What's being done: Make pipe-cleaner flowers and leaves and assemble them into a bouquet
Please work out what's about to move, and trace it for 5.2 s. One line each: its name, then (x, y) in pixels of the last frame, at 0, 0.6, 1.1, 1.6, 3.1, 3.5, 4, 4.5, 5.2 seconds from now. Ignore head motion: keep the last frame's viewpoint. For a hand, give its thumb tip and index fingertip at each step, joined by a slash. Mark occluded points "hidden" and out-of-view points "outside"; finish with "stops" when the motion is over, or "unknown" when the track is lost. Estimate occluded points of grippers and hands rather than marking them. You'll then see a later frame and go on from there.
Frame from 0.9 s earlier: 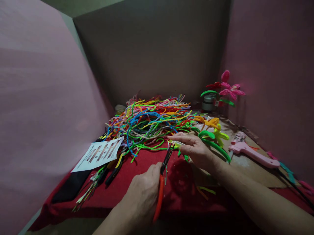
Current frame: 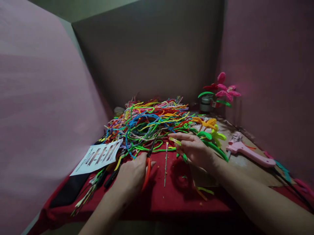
scissors with red and yellow handles: (149, 161) (147, 161) (149, 166) (146, 161) (131, 161) stops
yellowish roll of clear tape: (176, 142) (179, 141) (179, 141) (178, 142) (176, 143) (176, 142) (182, 138) (183, 134) (182, 134)
left hand: (151, 163)/(147, 161) (142, 165)/(149, 154) (146, 167)/(148, 163) (147, 159)/(149, 157) (165, 141)/(166, 145) (157, 138)/(157, 141) (154, 141)/(153, 144) (158, 148)/(159, 151) (170, 144)/(171, 145)
right hand: (180, 144)/(171, 137) (184, 140)/(174, 136) (185, 139)/(174, 136) (184, 141)/(172, 137) (179, 150)/(173, 134) (184, 145)/(173, 134) (189, 130)/(175, 130) (191, 124)/(180, 125) (190, 126)/(180, 128)

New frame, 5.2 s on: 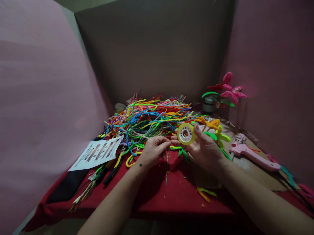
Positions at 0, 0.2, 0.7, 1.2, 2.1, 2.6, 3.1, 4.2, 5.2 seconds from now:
yellowish roll of clear tape: (186, 134) (185, 133) (184, 135) (177, 148) (186, 161) (189, 157) (184, 163) (187, 162) (182, 157)
left hand: (173, 143)/(173, 145) (172, 145)/(173, 149) (184, 190)/(186, 185) (141, 145)/(149, 132) (156, 149)/(159, 149) (150, 156)/(157, 154) (137, 158)/(142, 154) (145, 161)/(142, 154) (159, 164)/(166, 155)
right hand: (194, 125)/(184, 127) (195, 125)/(186, 125) (188, 133)/(187, 120) (176, 162)/(170, 141) (200, 168)/(168, 153) (203, 163)/(173, 145) (194, 170)/(167, 154) (201, 167)/(169, 155) (187, 158)/(169, 146)

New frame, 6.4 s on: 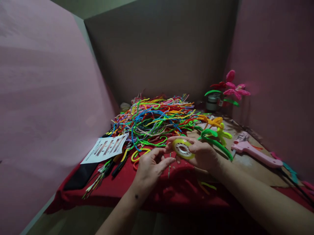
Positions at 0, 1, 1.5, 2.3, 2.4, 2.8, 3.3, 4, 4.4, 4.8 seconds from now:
yellowish roll of clear tape: (184, 149) (183, 146) (185, 146) (184, 147) (183, 149) (179, 155) (180, 152) (182, 150) stops
left hand: (174, 158)/(171, 155) (165, 161)/(166, 164) (162, 154)/(162, 149) (162, 154)/(162, 158) (159, 152)/(158, 156) (154, 144)/(155, 144) (153, 146)/(154, 149) (156, 145)/(156, 153) (153, 152)/(153, 152) (155, 163)/(150, 163)
right hand: (190, 151)/(171, 139) (189, 145)/(173, 136) (193, 143)/(174, 137) (193, 145)/(173, 137) (191, 150)/(171, 139) (185, 160)/(166, 146) (184, 152)/(168, 143) (185, 147)/(170, 142) stops

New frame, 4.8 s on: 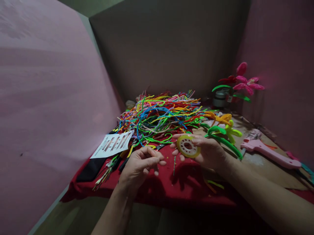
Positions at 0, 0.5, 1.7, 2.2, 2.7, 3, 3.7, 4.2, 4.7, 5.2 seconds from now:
yellowish roll of clear tape: (188, 146) (188, 146) (183, 153) (182, 152) (181, 150) (180, 151) (188, 163) (189, 155) (189, 151) (189, 152)
left hand: (161, 159)/(155, 159) (154, 153)/(157, 153) (128, 216)/(133, 212) (178, 152)/(178, 150) (175, 154)/(177, 158) (171, 153)/(175, 154) (167, 138)/(170, 139) (178, 132)/(178, 125) (177, 126)/(174, 126) (182, 133)/(180, 138)
right hand: (193, 143)/(176, 138) (193, 143)/(175, 138) (191, 165)/(172, 141) (184, 169)/(172, 136) (176, 167)/(172, 134) (175, 166)/(169, 143) (177, 156)/(171, 153) (179, 153)/(172, 142) (183, 137)/(183, 142) (182, 138)/(181, 140)

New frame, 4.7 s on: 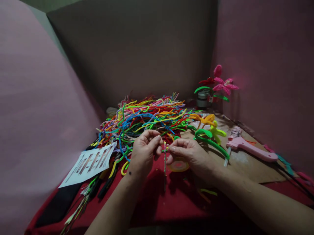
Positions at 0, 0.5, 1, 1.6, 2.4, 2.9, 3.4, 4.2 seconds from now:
yellowish roll of clear tape: (178, 163) (178, 164) (187, 178) (213, 178) (210, 166) (211, 167) (209, 169) (214, 165)
orange and yellow pipe-cleaner bouquet with green leaves: (203, 133) (203, 133) (203, 133) (203, 123) (206, 123) (200, 125) (207, 128) (205, 128)
left hand: (162, 135)/(159, 135) (168, 143)/(167, 149) (179, 136)/(177, 137) (198, 131)/(196, 135) (197, 131)/(196, 140) (199, 132)/(193, 143) (198, 135)/(192, 145) (194, 137)/(193, 147)
right hand: (170, 148)/(171, 153) (170, 149)/(168, 151) (181, 158)/(175, 156) (208, 149)/(202, 149) (201, 133)/(203, 145) (200, 136)/(201, 150) (200, 141)/(203, 153) (201, 142)/(199, 144)

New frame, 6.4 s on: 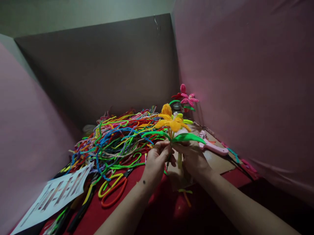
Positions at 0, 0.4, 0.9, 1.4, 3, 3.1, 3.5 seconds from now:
yellowish roll of clear tape: (180, 160) (177, 162) (176, 157) (171, 161) (165, 163) (165, 163) (169, 162)
orange and yellow pipe-cleaner bouquet with green leaves: (172, 133) (166, 132) (168, 132) (164, 131) (168, 135) stops
left hand: (172, 145)/(171, 148) (163, 148)/(165, 147) (167, 146)/(166, 149) (163, 145)/(158, 151) (163, 146)/(156, 149) (163, 147)/(157, 150) (166, 149)/(163, 155)
right hand: (172, 143)/(174, 151) (166, 147)/(165, 143) (169, 141)/(168, 141) (164, 151)/(164, 147) (164, 146)/(160, 150) (164, 146)/(161, 150) (167, 145)/(164, 147)

